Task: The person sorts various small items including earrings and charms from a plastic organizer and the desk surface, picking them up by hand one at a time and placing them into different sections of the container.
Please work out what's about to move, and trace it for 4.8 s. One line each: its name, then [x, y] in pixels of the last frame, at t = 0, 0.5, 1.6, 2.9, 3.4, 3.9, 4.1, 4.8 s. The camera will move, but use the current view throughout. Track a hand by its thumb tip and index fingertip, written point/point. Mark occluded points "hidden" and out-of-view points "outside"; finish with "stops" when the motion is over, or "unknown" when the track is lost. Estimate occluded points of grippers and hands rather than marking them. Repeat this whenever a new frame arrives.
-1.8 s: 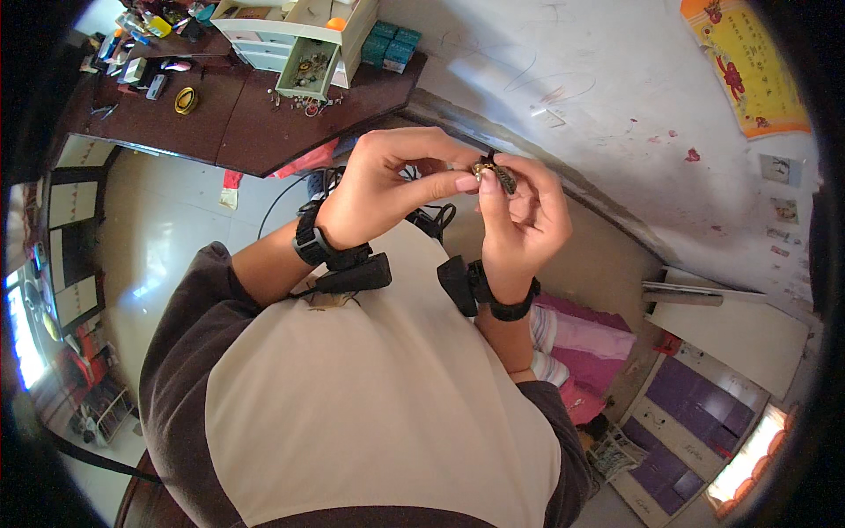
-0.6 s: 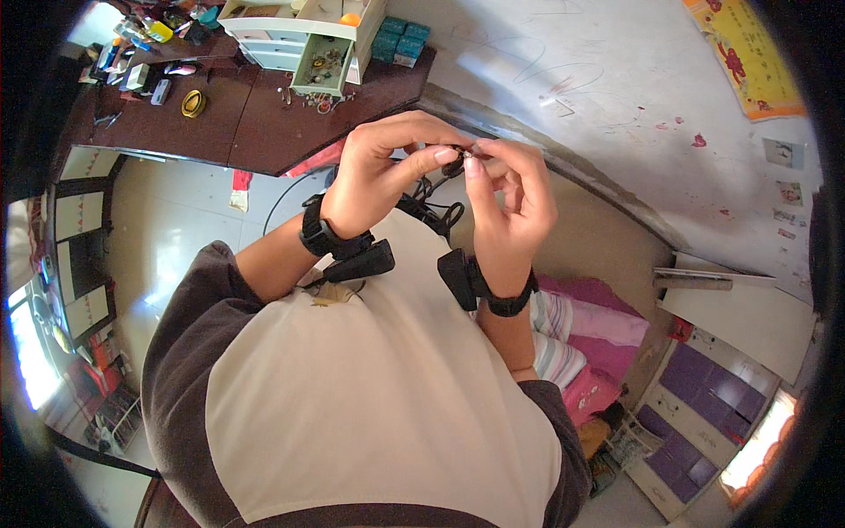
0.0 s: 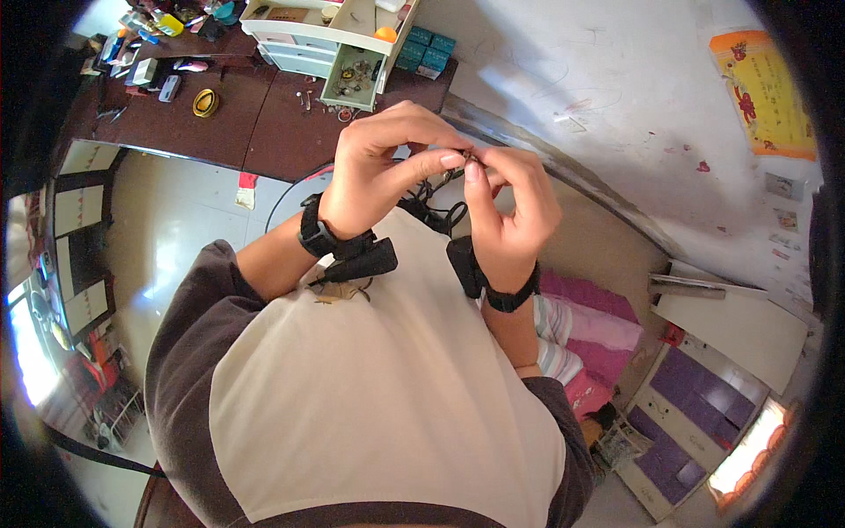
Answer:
dark metallic charm earring: [463, 161] [429, 125] [342, 75] hidden hidden hidden hidden hidden
white pearl earring: [300, 96] [300, 96] hidden [288, 88] [285, 9] [346, 14] [366, 22] [406, 45]
left hand: [454, 162]/[462, 144] [422, 120]/[434, 102] [342, 63]/[341, 60] [288, 85]/[289, 86] [300, 23]/[332, 11] [348, 27]/[381, 21] [360, 33]/[386, 28] [404, 71]/[413, 47]
right hand: [470, 165]/[482, 151] [442, 124]/[447, 111] [460, 133]/[466, 133] [411, 106]/[412, 102] [348, 44]/[360, 6] [397, 51]/[397, 20] [405, 64]/[407, 41] [454, 65]/[443, 42]

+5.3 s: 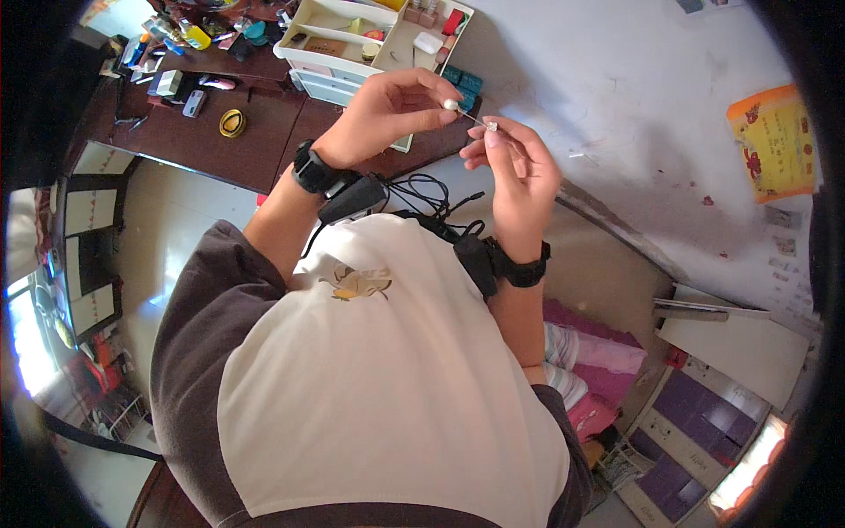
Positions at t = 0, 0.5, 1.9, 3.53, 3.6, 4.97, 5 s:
white pearl earring: [458, 108] [464, 136] hidden hidden hidden hidden hidden
thin gold dangling earring: hidden hidden [338, 142] [520, 118] [516, 126] [547, 142] [548, 144]
left hand: [446, 119]/[455, 100] [338, 89]/[344, 83] [336, 140]/[331, 139] [509, 130]/[502, 117] [506, 135]/[499, 121] [503, 162]/[504, 149] [504, 162]/[506, 148]
right hand: [493, 135]/[487, 119] [467, 137]/[466, 134] [437, 167]/[438, 163] [513, 135]/[503, 122] [514, 141]/[502, 129] [569, 138]/[566, 124] [568, 142]/[565, 127]

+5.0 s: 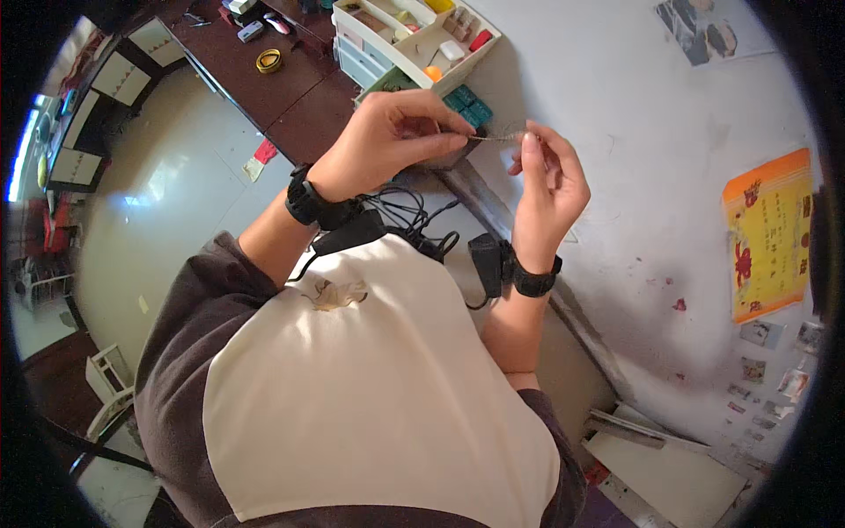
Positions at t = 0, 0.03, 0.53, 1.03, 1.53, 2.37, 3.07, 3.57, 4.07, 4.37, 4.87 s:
thin gold dangling earring: [502, 137] [502, 138] [475, 189] [436, 185] [440, 184] [478, 205] [489, 197] [471, 183] [395, 141] [391, 104] [392, 99]
left hand: [449, 141]/[456, 131] [450, 141]/[458, 129] [458, 194]/[473, 171] [417, 190]/[425, 172] [379, 204]/[364, 129] unknown
right hand: [528, 142]/[529, 128] [525, 144]/[526, 129] [470, 193]/[478, 178] [437, 198]/[436, 171] [438, 191]/[445, 171] [488, 209]/[501, 195] [496, 202]/[504, 191] [479, 187]/[484, 177] [402, 138]/[402, 130] [401, 97]/[401, 94] [407, 90]/[408, 87]

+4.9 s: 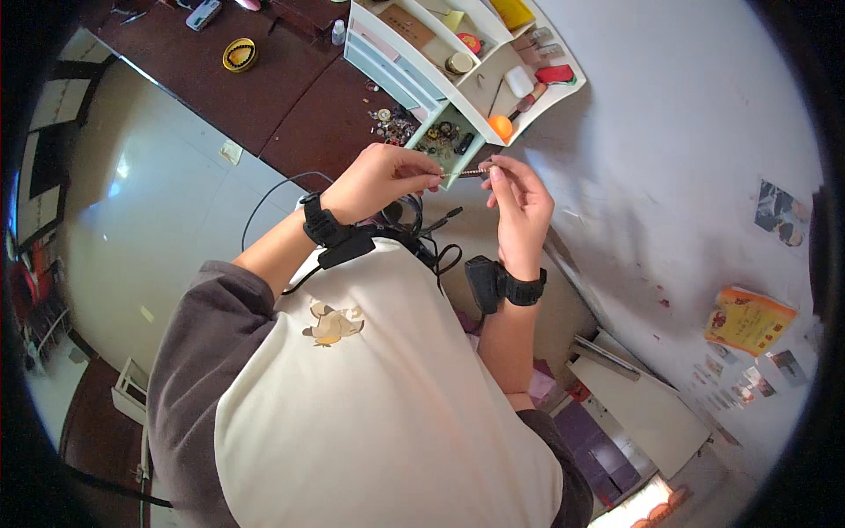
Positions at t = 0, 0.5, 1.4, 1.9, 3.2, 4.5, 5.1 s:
thin gold dangling earring: [470, 173] [450, 164] hidden hidden hidden hidden hidden
round yellow smiley-face charm: [384, 115] [384, 115] [380, 105] [409, 87] [398, 205] [407, 131] [421, 136]
left hand: [430, 181]/[435, 175] [338, 114]/[341, 102] [379, 108]/[371, 105] [400, 89]/[410, 99] [378, 207]/[406, 194] [400, 139]/[415, 116] [402, 157]/[410, 124]
right hand: [495, 172]/[492, 161] [465, 161]/[464, 156] [463, 172]/[465, 166] [464, 154]/[467, 142] [449, 170]/[423, 162] [478, 156]/[454, 136] [447, 152]/[441, 139]

